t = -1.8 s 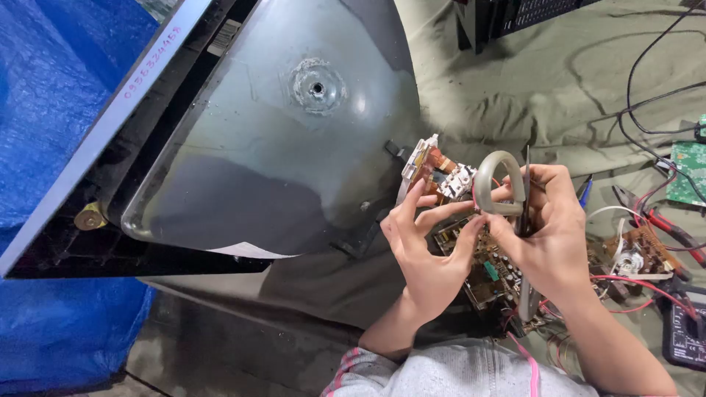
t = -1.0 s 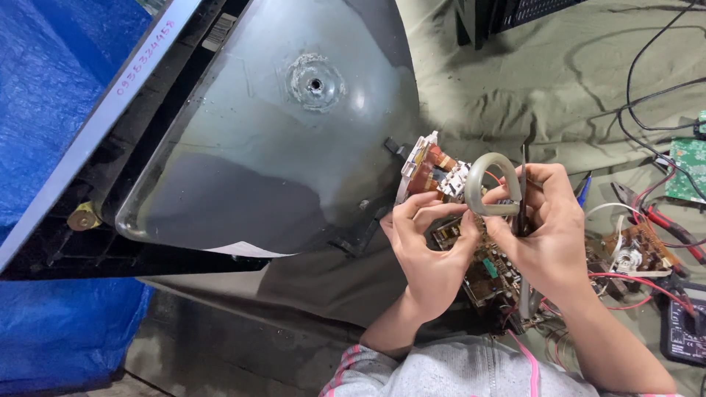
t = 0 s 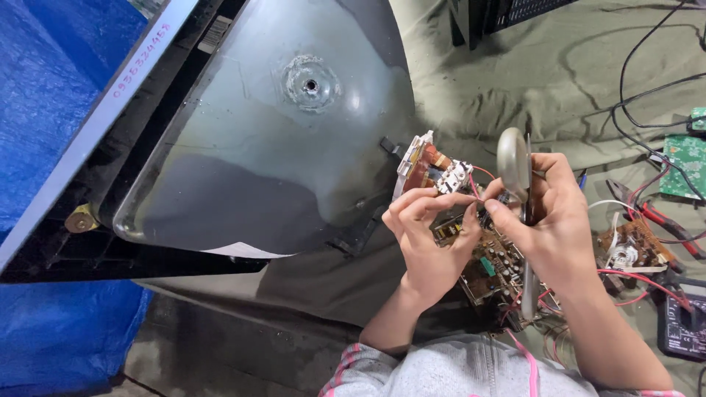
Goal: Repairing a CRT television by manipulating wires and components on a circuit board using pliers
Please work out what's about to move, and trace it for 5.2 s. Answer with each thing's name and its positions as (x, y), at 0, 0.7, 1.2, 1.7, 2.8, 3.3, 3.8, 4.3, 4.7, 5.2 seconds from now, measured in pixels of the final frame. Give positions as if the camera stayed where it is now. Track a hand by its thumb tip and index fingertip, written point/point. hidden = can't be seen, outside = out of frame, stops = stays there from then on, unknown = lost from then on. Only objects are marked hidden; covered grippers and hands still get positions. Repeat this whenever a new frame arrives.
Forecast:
left hand: (468, 206)/(445, 208) (473, 206)/(457, 196) (467, 214)/(438, 208) (468, 216)/(430, 200) (468, 199)/(440, 207) (468, 197)/(441, 209) (470, 205)/(432, 215) (474, 209)/(441, 211) (457, 205)/(442, 212) (462, 207)/(437, 223)
right hand: (490, 204)/(516, 171) (488, 200)/(521, 177) (476, 206)/(515, 175) (476, 209)/(511, 175) (482, 198)/(513, 172) (476, 194)/(514, 169) (482, 194)/(514, 167) stops

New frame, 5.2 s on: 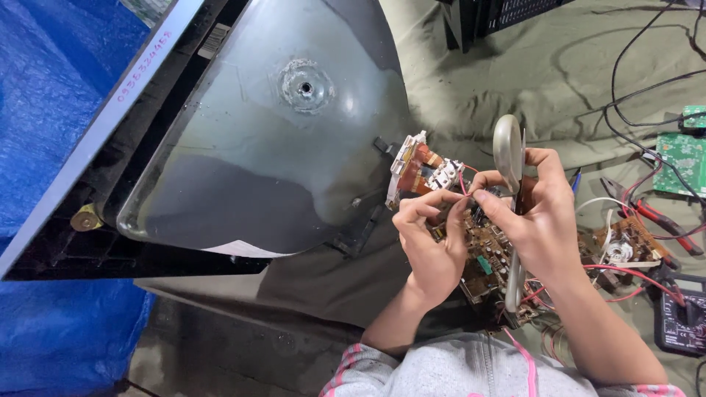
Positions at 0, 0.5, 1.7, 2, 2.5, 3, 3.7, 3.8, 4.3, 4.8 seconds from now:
grey-handled scissors: (517, 203) (516, 201) (525, 197) (525, 198) (521, 199) (536, 202) (507, 251) (505, 253) (498, 249) (495, 243)
short red yoke wire: (462, 182) (462, 182) (475, 179) (476, 179) (472, 177) (481, 174) stops
left hand: (457, 203)/(433, 219) (456, 205)/(425, 197) outside/(496, 385) outside (451, 205)/(456, 194) (459, 183)/(467, 181) (448, 187)/(459, 179) stops
right hand: (479, 192)/(507, 169) (479, 192)/(509, 169) (486, 190)/(518, 163) (486, 190)/(518, 163) (484, 189)/(514, 160) (510, 186)/(508, 162) (518, 232)/(464, 181) (516, 231)/(468, 182) (503, 233)/(471, 200) (499, 226)/(477, 205)

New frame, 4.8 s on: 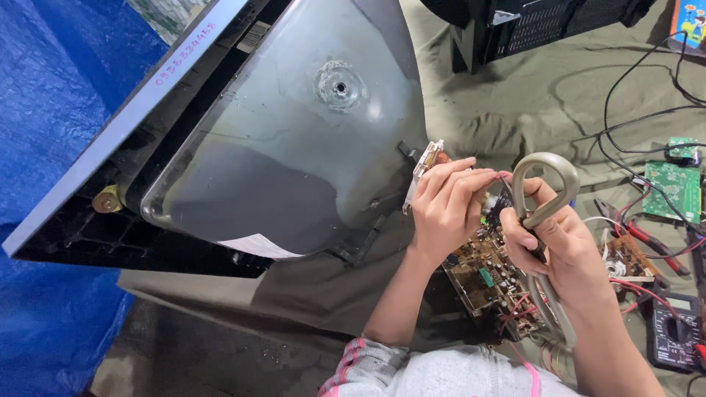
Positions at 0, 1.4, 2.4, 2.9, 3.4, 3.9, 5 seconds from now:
grey-handled scissors: (532, 234) (638, 264) (614, 244) (560, 239) (518, 242) (507, 233) (514, 233)
short red yoke wire: (501, 174) (486, 168) (486, 168) (486, 168) (493, 172) stops
left hand: (481, 182)/(492, 178) (551, 265)/(554, 276) (552, 304)/(542, 278) (475, 203)/(470, 193) (466, 172)/(469, 166) (460, 175)/(472, 167) (463, 175)/(475, 167)
right hand: (539, 216)/(511, 199) (596, 278)/outside (556, 291)/(590, 228) (541, 271)/(533, 269) (502, 259)/(502, 267) (497, 250)/(500, 269) (506, 244)/(506, 271)

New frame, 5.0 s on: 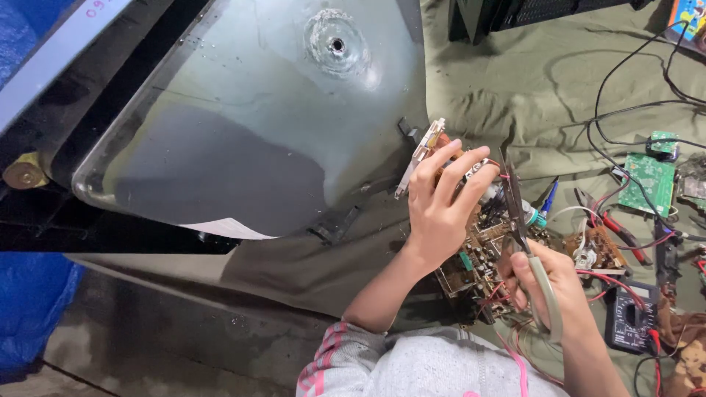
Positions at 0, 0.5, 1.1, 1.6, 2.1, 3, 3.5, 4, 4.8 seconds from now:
grey-handled scissors: (522, 240) (524, 241) (526, 241) (526, 239) (526, 242) (527, 241) (525, 243) (563, 238) (693, 245)
short red yoke wire: (501, 173) (503, 173) (503, 175) (504, 175) (506, 174) (507, 175) (506, 177) (507, 175) (528, 173)
left hand: (483, 179)/(495, 169) (483, 179)/(494, 170) (487, 181)/(496, 170) (483, 183)/(500, 170) (484, 179)/(500, 170) (486, 178)/(503, 170) (480, 177)/(502, 172) (485, 182)/(501, 172) (546, 288)/(540, 278)
right hand: (513, 253)/(508, 278) (513, 250)/(509, 276) (512, 251)/(517, 272) (517, 246)/(513, 275) (513, 247)/(515, 275) (514, 248)/(515, 268) (510, 247)/(527, 279) (554, 256)/(531, 269) (705, 285)/(620, 284)

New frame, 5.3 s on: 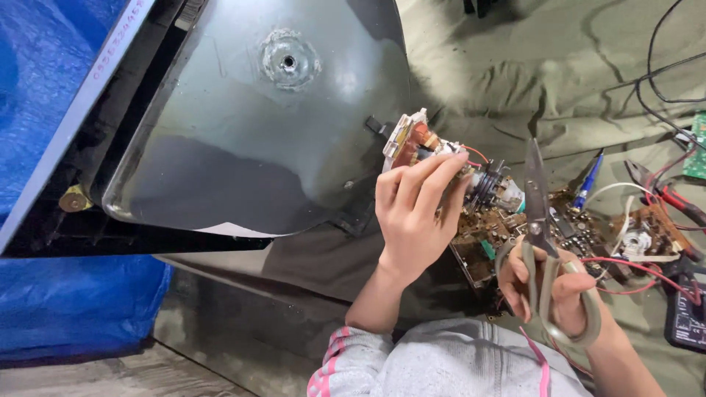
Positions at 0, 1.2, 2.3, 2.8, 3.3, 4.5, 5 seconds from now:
grey-handled scissors: (539, 240) (496, 246) (501, 238) (514, 233) (532, 243) (529, 234) (534, 234)
left hand: (466, 173)/(463, 158) (464, 155)/(466, 154) (460, 155)/(462, 159) (461, 156)/(462, 157) (471, 161)/(467, 158) (463, 169)/(466, 159) (464, 169)/(470, 159)
right hand: (588, 284)/(523, 280) (487, 277)/(507, 271) (465, 257)/(527, 259) (476, 248)/(543, 260) (497, 273)/(543, 232) (498, 260)/(553, 250) (505, 261)/(558, 250)

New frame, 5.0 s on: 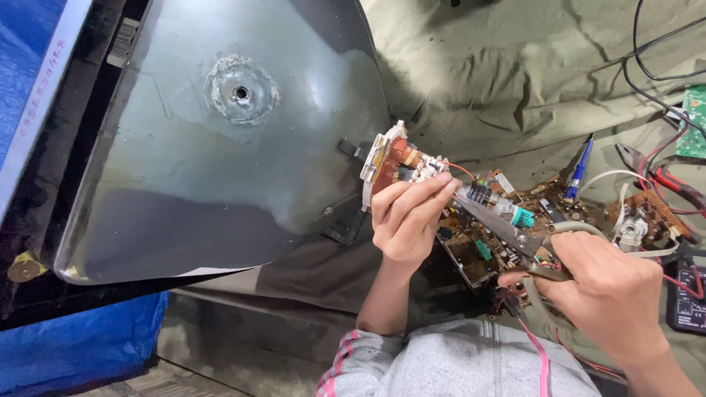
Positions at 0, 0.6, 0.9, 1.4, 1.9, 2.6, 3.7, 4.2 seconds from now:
grey-handled scissors: (531, 247) (535, 241) (562, 254) (504, 270) (485, 256) (498, 255) (499, 253) (540, 274)
short red yoke wire: (457, 191) (454, 190) (444, 193) (440, 184) (431, 189) stops
left hand: (448, 194)/(454, 184) (454, 188)/(451, 187) (447, 192)/(442, 193) (439, 202)/(435, 201) (420, 199)/(416, 204) (421, 206)/(418, 213) (426, 208)/(421, 212) (422, 201)/(418, 207)
right hand: (502, 279)/(557, 263) (499, 258)/(566, 269) (518, 277)/(541, 267) (478, 289)/(514, 281) (463, 272)/(514, 276) (465, 275)/(529, 264) (467, 268)/(530, 279) (515, 293)/(522, 300)

